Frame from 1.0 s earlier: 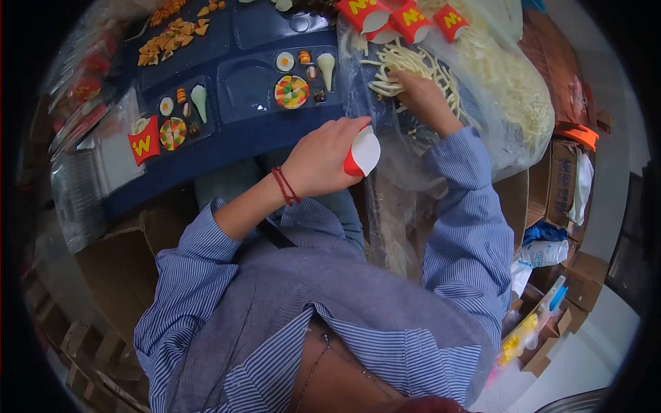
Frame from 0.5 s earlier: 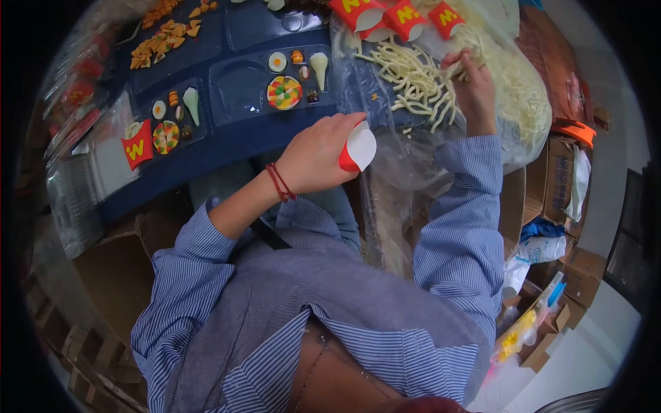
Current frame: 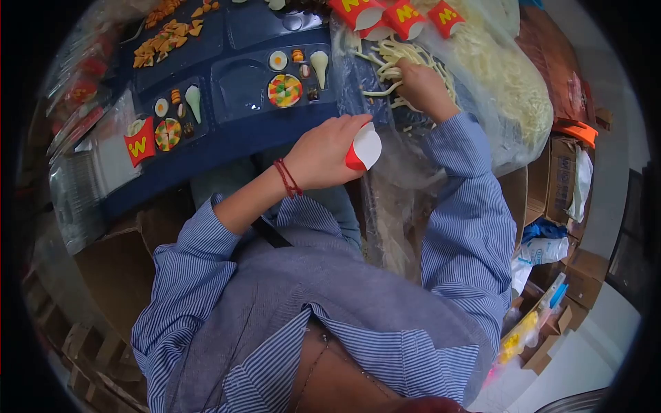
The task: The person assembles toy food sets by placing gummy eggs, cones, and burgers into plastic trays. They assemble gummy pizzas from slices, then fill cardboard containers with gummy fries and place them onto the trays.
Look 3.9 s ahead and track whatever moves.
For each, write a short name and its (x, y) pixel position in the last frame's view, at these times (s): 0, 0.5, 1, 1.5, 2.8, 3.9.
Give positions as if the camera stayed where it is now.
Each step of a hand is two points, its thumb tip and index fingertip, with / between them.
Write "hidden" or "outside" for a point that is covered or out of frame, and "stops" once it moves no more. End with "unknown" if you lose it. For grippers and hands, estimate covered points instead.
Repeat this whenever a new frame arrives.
red cardboard fries container: (362, 149) (356, 144) (352, 145) (350, 104) (279, 86) (249, 93)
bunch of pale gummy fries: (393, 72) (436, 39) (405, 51) (395, 46) (280, 80) (242, 73)
left hand: (357, 165)/(368, 118) (354, 162)/(362, 114) (350, 162)/(358, 116) (353, 127)/(342, 72) (296, 95)/(260, 57) (250, 106)/(241, 80)
right hand: (401, 81)/(400, 71) (424, 49)/(416, 49) (398, 62)/(401, 53) (400, 50)/(403, 42) (275, 86)/(266, 70) (270, 107)/(262, 102)

